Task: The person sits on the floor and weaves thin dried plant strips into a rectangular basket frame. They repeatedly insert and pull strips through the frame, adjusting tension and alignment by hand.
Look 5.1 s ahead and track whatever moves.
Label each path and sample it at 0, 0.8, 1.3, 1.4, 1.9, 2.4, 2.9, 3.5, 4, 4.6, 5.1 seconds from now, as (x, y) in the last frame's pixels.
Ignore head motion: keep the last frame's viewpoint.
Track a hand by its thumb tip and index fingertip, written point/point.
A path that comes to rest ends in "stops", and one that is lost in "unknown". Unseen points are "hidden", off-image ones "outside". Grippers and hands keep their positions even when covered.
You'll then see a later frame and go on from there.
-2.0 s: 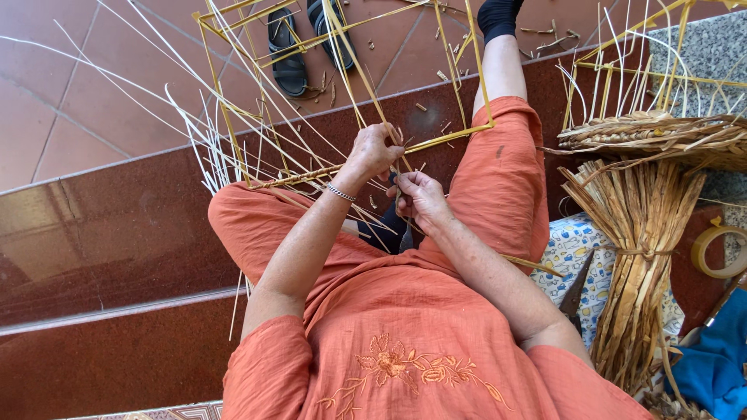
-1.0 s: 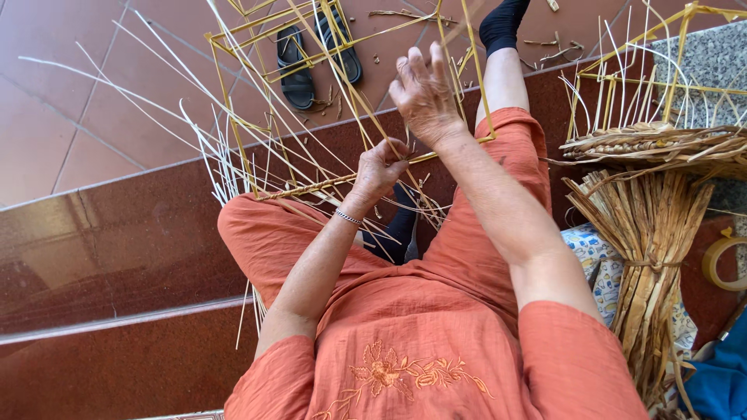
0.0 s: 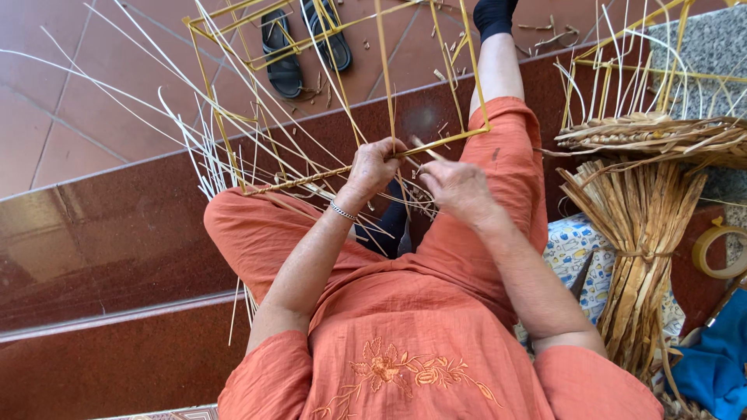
yellow rectangular wire basket frame: (338, 84) (339, 84) (340, 81) (339, 79) (337, 83) (340, 79) (343, 79) (356, 67) (351, 53) (346, 42) (351, 49)
brown dried plant strip: (430, 153) (474, 30) (427, 93) (422, 103) (433, 161) (460, 70) (403, 106) (432, 160) (432, 137) stops
thin pale rattan stick: hidden hidden hidden hidden hidden hidden hidden hidden hidden (173, 207) (143, 206)
left hand: (402, 158)/(404, 150) (403, 160)/(403, 150) (405, 159)/(403, 158) (406, 153)/(403, 156) (403, 159)/(403, 135) (407, 154)/(411, 141) (407, 156)/(412, 153) (211, 195)/(208, 186) (240, 235)/(235, 240) (196, 248)/(194, 248) (175, 262)/(174, 258)
right hand: (422, 176)/(423, 173) (407, 109)/(414, 89) (413, 185)/(417, 156) (416, 174)/(428, 141) (441, 175)/(444, 175) (399, 83)/(403, 81) (420, 166)/(423, 152) (435, 157)/(431, 149) (434, 147)/(430, 138) stops

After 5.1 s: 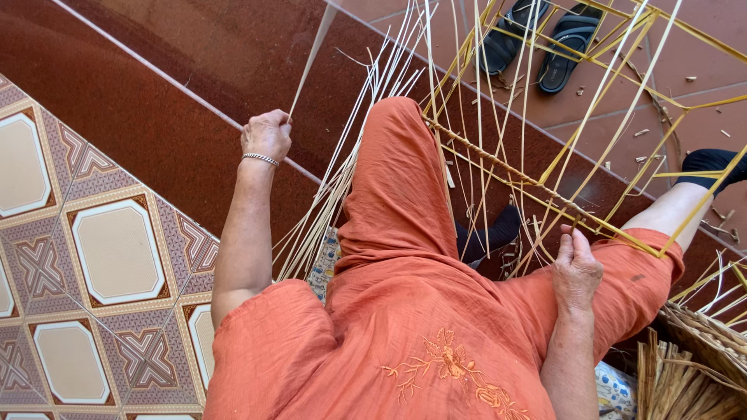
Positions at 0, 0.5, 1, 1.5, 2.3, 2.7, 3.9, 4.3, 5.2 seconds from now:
yellow rectangular wire basket frame: (584, 111) (589, 105) (589, 112) (566, 128) stops
brown dried plant strip: (572, 229) (573, 228) (569, 231) (548, 245) (539, 248) (539, 253) (645, 245) (597, 186) (537, 235)
thin pale rattan stick: (310, 61) (364, 114) (328, 109) (451, 114) (514, 107) (545, 102) (583, 147) (603, 152) (579, 147)
left hand: (289, 123)/(289, 119) (352, 171)/(348, 168) (308, 167)/(316, 158) (506, 220)/(512, 209) (529, 224)/(526, 226) (553, 172)/(564, 169) (556, 230)/(557, 218) (558, 229)/(564, 226) (555, 227)/(549, 222)
right hand: (565, 235)/(566, 225) (566, 237)/(567, 227) (564, 239)/(565, 229) (543, 252)/(538, 246) (526, 261)/(533, 247) (527, 260)/(535, 248) (689, 225)/(653, 217) (578, 238)/(562, 250) (538, 236)/(533, 235)

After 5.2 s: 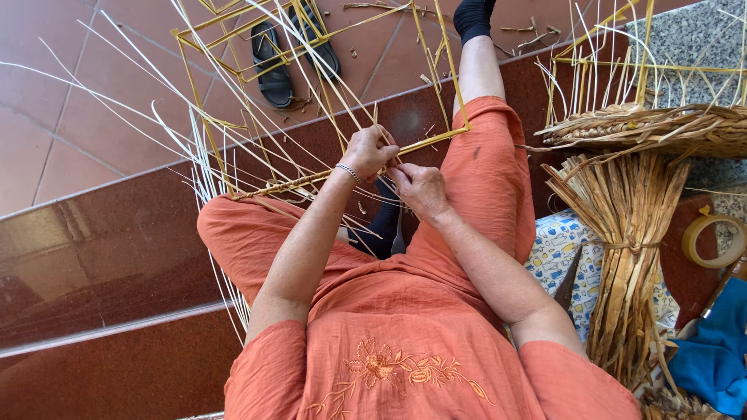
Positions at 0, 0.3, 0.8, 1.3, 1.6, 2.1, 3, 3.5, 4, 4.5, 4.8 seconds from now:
brown dried plant strip: (391, 166) (397, 191) (398, 175) (398, 130) (406, 134) (420, 130) (426, 71) (412, 147) (408, 158) (402, 101) (410, 106)
thin pale rattan stick: (344, 87) (345, 86) (345, 84) (343, 85) (345, 89) (355, 65) (371, 62) (347, 70) (350, 64) (373, 60) (361, 60)
left hand: (396, 148)/(391, 149) (396, 146)/(389, 148) (397, 147)/(393, 144) (393, 139)/(394, 137) (393, 143)/(398, 145) (400, 155)/(394, 139) (397, 156)/(400, 152) (396, 156)/(395, 131) (400, 156)/(393, 131) (399, 153)/(400, 138) (400, 152)/(404, 148)
right hand: (390, 167)/(391, 168) (387, 160)/(379, 160) (390, 156)/(389, 158) (387, 165)/(389, 164) (384, 167)/(386, 168) (432, 124)/(439, 128) (405, 178)/(407, 138) (420, 177)/(426, 186) (416, 164)/(418, 171) (419, 61)/(407, 73) (417, 128)/(416, 140)

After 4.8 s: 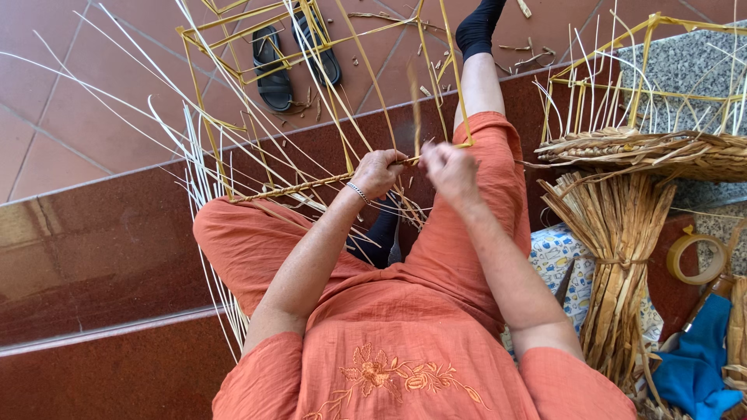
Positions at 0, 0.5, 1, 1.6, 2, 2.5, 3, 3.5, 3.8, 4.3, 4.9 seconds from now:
yellow rectangular wire basket frame: (324, 93) (324, 92) (328, 92) (332, 86) (345, 75) (341, 60) (339, 85) (339, 93) (335, 95) stops
brown dried plant strip: (417, 123) (429, 150) (416, 133) (419, 166) (428, 151) (426, 146) (426, 162) (420, 171) stops
thin pale rattan stick: (371, 76) (366, 74) (394, 70) (354, 80) (355, 90) (355, 90) (355, 90) (355, 90) (355, 90) hidden hidden
thin pale rattan stick: hidden hidden hidden hidden hidden (179, 210) (106, 231) (141, 332) (215, 120) (370, 103) (382, 94)
left hand: (404, 166)/(407, 162) (407, 167)/(402, 142) (405, 165)/(406, 154) (392, 159)/(389, 134) (188, 210)/(190, 208) (210, 265)/(205, 267) (139, 277)/(136, 281) outside (50, 116)/(42, 83) (325, 35)/(336, 30) (403, 140)/(406, 143)
right hand: (424, 144)/(421, 155) (441, 141)/(432, 155) (430, 70)/(408, 95) (419, 170)/(420, 170) (430, 158)/(427, 154) (427, 153)/(424, 146) (427, 170)/(425, 162) (422, 179)/(422, 173) (420, 180)/(422, 176) (415, 182)/(411, 181) (418, 180)/(417, 177)

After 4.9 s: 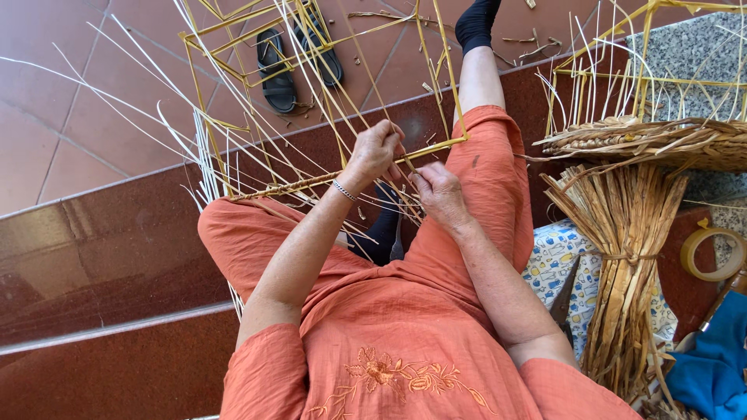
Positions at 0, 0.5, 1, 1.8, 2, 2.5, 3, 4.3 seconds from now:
brown dried plant strip: (412, 170) (444, 151) (408, 124) (408, 166) (414, 164) (426, 144) (446, 120) (421, 147)
thin pale rattan stick: (373, 87) (366, 86) (375, 90) (366, 94) (366, 94) (378, 78) (386, 77) (364, 81)
left hand: (396, 133)/(400, 137) (406, 153)/(400, 143) (407, 150)/(413, 142) (403, 152)/(406, 144) (404, 150)/(404, 146) (411, 161)/(408, 140) (411, 159)/(413, 155) (415, 157)/(411, 135)
right hand: (413, 174)/(413, 171) (444, 99)/(431, 111) (422, 163)/(421, 162) (404, 170)/(407, 169) (414, 160)/(415, 163) (426, 141)/(440, 138) (421, 137)/(429, 137) (424, 135)/(433, 135)

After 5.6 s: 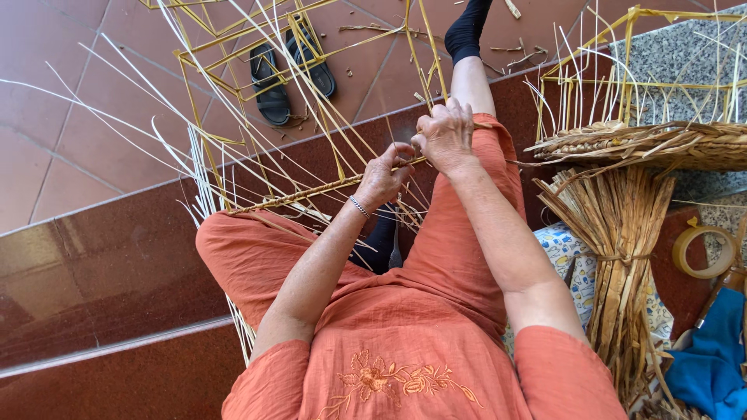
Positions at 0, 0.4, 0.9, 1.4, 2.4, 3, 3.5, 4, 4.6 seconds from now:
yellow rectangular wire basket frame: (315, 100) (315, 101) (324, 101) (342, 73) (334, 81) (322, 107) (325, 98) (324, 105) (321, 107)
brown dried plant strip: (476, 125) (447, 131) (425, 168) (443, 157) (442, 161) (424, 177) (418, 182) (422, 181) (446, 156)
thin pale rattan stick: (381, 93) (387, 96) (365, 106) hidden hidden hidden hidden hidden hidden
thin pale rattan stick: hidden hidden hidden hidden (166, 263) (116, 276) (367, 117) (376, 98) (371, 95)
left hand: (412, 169)/(411, 151) (411, 165)/(415, 166) (329, 185)/(327, 165) (224, 273)/(220, 274) (178, 307)/(188, 309) (11, 315)/(12, 313) (374, 100)/(370, 94) (407, 143)/(407, 145) (417, 162)/(409, 148)
right hand: (414, 136)/(421, 128) (420, 168)/(423, 161) (423, 175)/(432, 176) (437, 150)/(445, 148) (435, 153)/(442, 153) (423, 186)/(430, 181) (417, 189)/(424, 186) (422, 190)/(429, 190) (442, 128)/(434, 140)

